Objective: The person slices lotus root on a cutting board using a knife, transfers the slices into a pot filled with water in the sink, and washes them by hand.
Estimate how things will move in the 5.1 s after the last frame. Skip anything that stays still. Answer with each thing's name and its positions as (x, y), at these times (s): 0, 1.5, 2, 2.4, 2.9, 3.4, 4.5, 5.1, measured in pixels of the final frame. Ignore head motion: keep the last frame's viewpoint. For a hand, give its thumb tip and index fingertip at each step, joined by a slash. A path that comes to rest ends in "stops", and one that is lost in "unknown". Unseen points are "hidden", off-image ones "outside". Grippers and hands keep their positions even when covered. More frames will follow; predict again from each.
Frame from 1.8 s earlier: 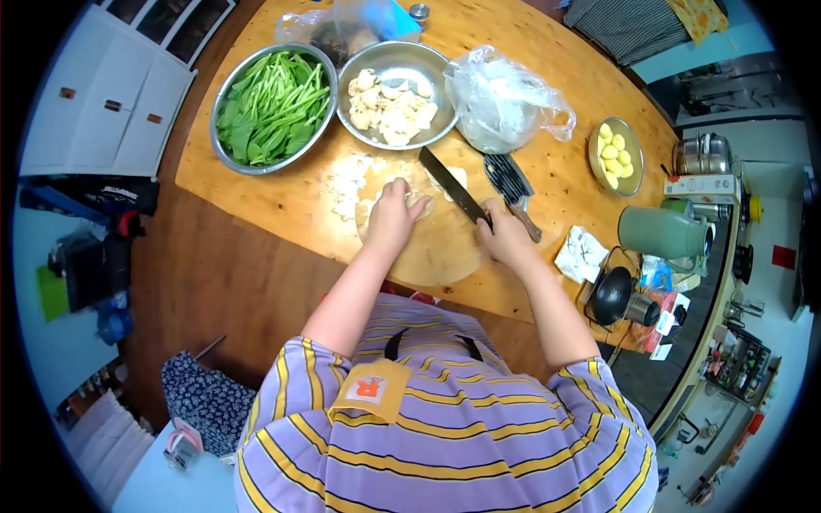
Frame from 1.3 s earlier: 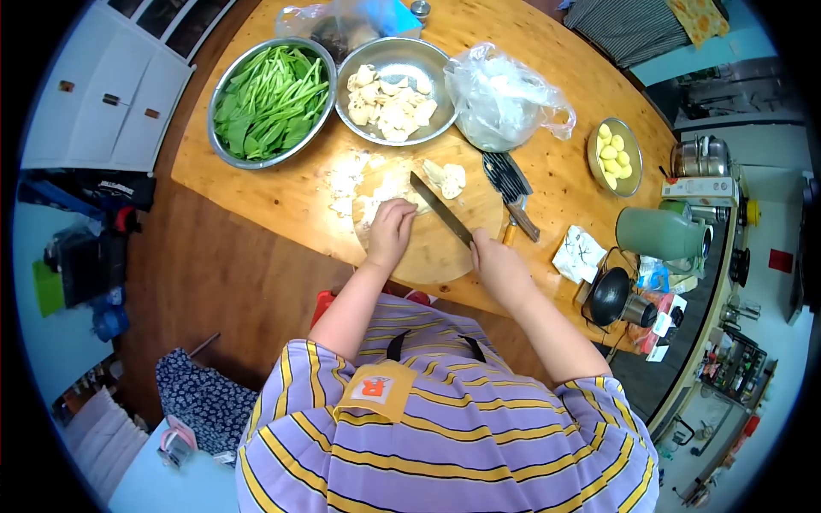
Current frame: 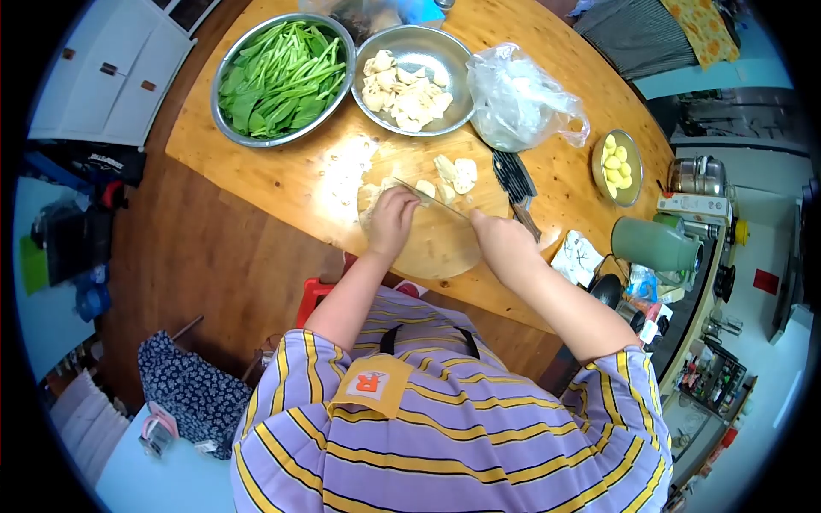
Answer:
black cleaver knife: (436, 201) (486, 211) (465, 216) (445, 204) (436, 203) (428, 193) (472, 136) (492, 175)
lotus root pieces: (418, 191) (456, 183) (397, 163) (410, 184) (405, 186) (415, 195) (452, 90) (431, 64)
left hand: (415, 202)/(412, 200) (450, 193)/(449, 173) (409, 173)/(384, 158) (413, 199)/(404, 186) (414, 199)/(410, 197) (417, 202)/(411, 195) (468, 103)/(474, 86) (438, 163)/(450, 156)
right hand: (487, 235)/(483, 228) (499, 246)/(505, 250) (489, 252)/(495, 253) (468, 233)/(472, 232) (472, 240)/(475, 239) (454, 220)/(460, 220) (476, 181)/(474, 178) (495, 207)/(502, 214)

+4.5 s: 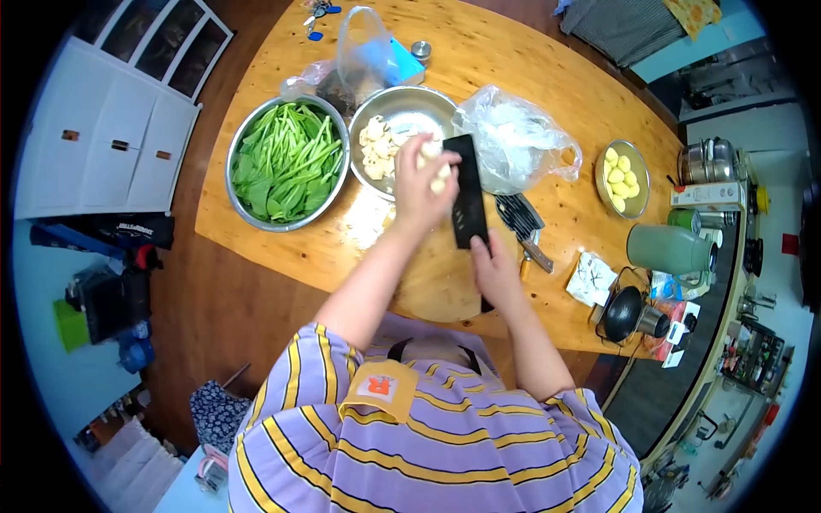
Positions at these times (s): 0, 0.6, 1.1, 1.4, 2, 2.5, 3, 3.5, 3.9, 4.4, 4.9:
black cleaver knife: (467, 195) (495, 221) (490, 232) (479, 218) (476, 207) (476, 207) (476, 207) hidden hidden hidden hidden
steel colander bowl: (400, 139) (400, 139) (400, 139) (410, 144) (408, 148) (527, 289) (660, 431) (683, 439) (684, 435) (697, 414) (696, 390)
lotus root pieces: (436, 164) (414, 139) (414, 139) (405, 146) (407, 152) (542, 306) (668, 445) (691, 445) (690, 438) (701, 416) (700, 393)
left hand: (453, 174)/(454, 158) (442, 220)/(453, 210) (414, 176)/(417, 164) (386, 183)/(362, 179) (390, 192)/(400, 190) (497, 356)/(492, 328) (658, 444)/(657, 430) (692, 435)/(691, 428) (696, 429)/(691, 427) (708, 411)/(704, 410) (708, 388)/(705, 387)
right hand: (473, 242)/(472, 238) (500, 254)/(508, 258) (499, 271)/(510, 265) (486, 257)/(494, 244) (509, 283)/(511, 277) (609, 379)/(615, 369) (655, 477)/(661, 474) (675, 472)/(678, 471) (678, 459)/(680, 459) (692, 436)/(692, 435) (669, 427)/(667, 428)

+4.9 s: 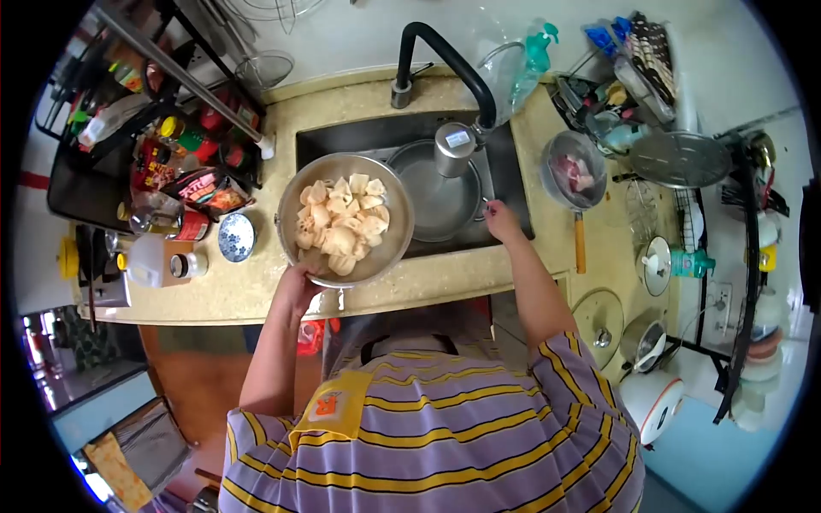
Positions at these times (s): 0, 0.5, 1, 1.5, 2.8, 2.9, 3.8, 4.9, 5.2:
steel colander bowl: (346, 219) (351, 254) (349, 265) (300, 266) stops
two-handled steel pot: (434, 191) (430, 173) (428, 175) (431, 173) (438, 180) (439, 183) (450, 217) (447, 269) (451, 273)
lotus root pieces: (343, 221) (349, 252) (347, 264) (299, 263) (293, 259) stops
left hand: (313, 266)/(319, 256) (338, 307)/(340, 296) (340, 316)/(334, 302) (300, 318)/(287, 319) (391, 171)/(374, 153) (391, 180)/(376, 156) (386, 194)/(374, 181) (330, 307)/(314, 300) (291, 302)/(291, 299)
right hand: (482, 212)/(487, 205) (469, 190)/(483, 173) (471, 186)/(479, 163) (471, 187)/(485, 162) (491, 168)/(497, 155) (493, 168)/(499, 158) (517, 202)/(522, 195) (490, 269)/(497, 252) (414, 285)/(411, 270)

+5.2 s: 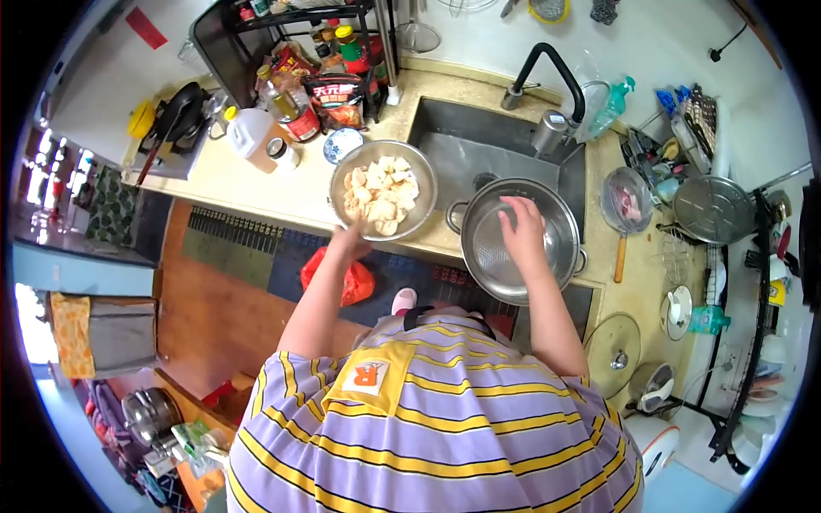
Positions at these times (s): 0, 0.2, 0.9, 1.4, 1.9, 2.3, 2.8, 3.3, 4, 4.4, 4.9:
steel colander bowl: (382, 190) (386, 188) (529, 214) (463, 165) (350, 179) (364, 198) (380, 191) stops
lotus root pieces: (381, 194) (382, 192) (518, 252) (517, 244) (507, 243) (510, 246) (513, 257) (514, 247) (567, 216) (593, 211) (542, 192)
left hand: (362, 218)/(356, 225) (367, 226)/(375, 226) (476, 217)/(495, 186) (426, 207)/(417, 180) (342, 208)/(352, 211) (386, 238)/(390, 246) (482, 234)/(481, 224) (493, 251)/(495, 238) (558, 195)/(564, 215) (565, 167)/(579, 196) (535, 170)/(546, 189)
right hand: (502, 214)/(505, 199) (511, 214)/(515, 200) (575, 250)/(566, 239) (554, 255)/(557, 244) (501, 247)/(517, 221) (531, 240)/(526, 226) (496, 244)/(491, 225) (529, 256)/(524, 235) (574, 227)/(571, 206) (602, 210)/(589, 198) (554, 203)/(550, 187)

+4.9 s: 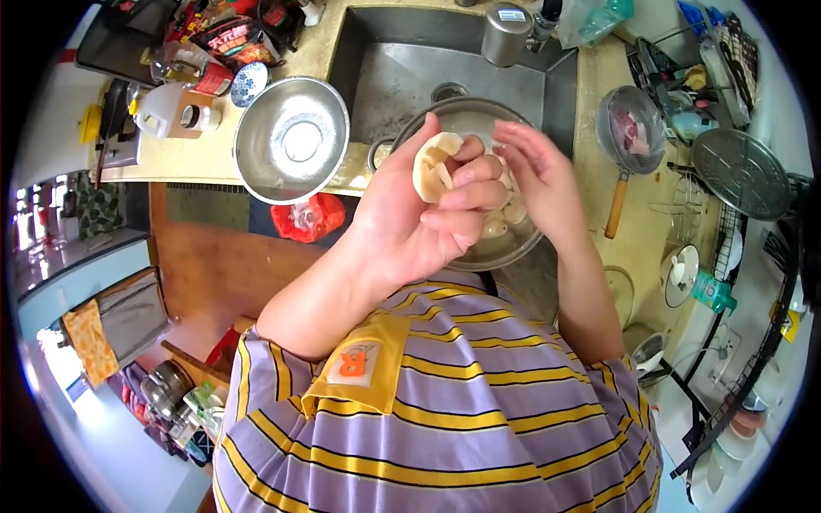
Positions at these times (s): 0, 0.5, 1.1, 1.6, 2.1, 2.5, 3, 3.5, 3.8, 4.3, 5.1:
lotus root pieces: (439, 167) (461, 200) (470, 178) (475, 182) (483, 181) (467, 156) (476, 191) (479, 198) (473, 195) (481, 208) (474, 191)
left hand: (436, 117)/(447, 158) (416, 106)/(498, 208) (469, 208)/(457, 159) (451, 240)/(455, 167) (464, 193)/(474, 169) (468, 199)/(459, 138) (451, 187)/(441, 130) (471, 180)/(475, 162) (461, 233)/(461, 162) (461, 201)/(471, 153) (442, 210)/(452, 145)
right hand: (502, 151)/(498, 123) (503, 180)/(488, 156) (472, 197)/(477, 153) (507, 239)/(495, 170) (502, 186)/(486, 162) (465, 182)/(484, 135) (489, 164)/(505, 129) (470, 170)/(475, 168) (479, 223)/(484, 170) (505, 192)/(504, 143) (512, 229)/(505, 164)

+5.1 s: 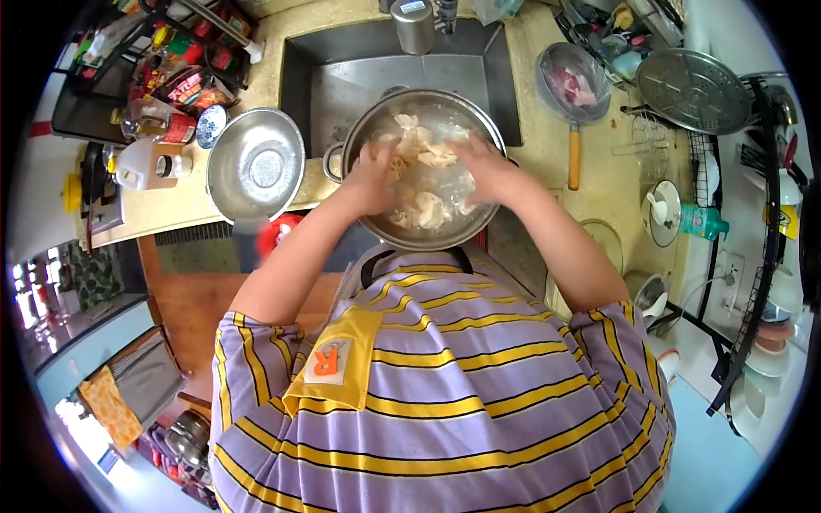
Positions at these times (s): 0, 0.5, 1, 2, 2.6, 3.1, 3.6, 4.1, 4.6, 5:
lotus root pieces: (423, 173) (421, 168) (415, 160) (413, 152) (409, 148) (404, 149) (402, 149) (396, 156) (401, 156) (421, 172)
left hand: (399, 198)/(394, 137) (420, 191)/(416, 153) (388, 133)/(379, 127) (345, 127)/(382, 120) (334, 124)/(387, 105) (340, 134)/(381, 113) (339, 139)/(370, 119) (351, 136)/(376, 124) (388, 138)/(419, 131) (404, 147)/(434, 151)
right hand: (470, 201)/(448, 142) (434, 183)/(420, 159) (427, 121)/(427, 115) (469, 136)/(444, 128) (485, 118)/(449, 107) (487, 117)/(452, 107) (491, 113)/(454, 103) (477, 111)/(445, 105) (397, 132)/(386, 127) (408, 154)/(402, 149)

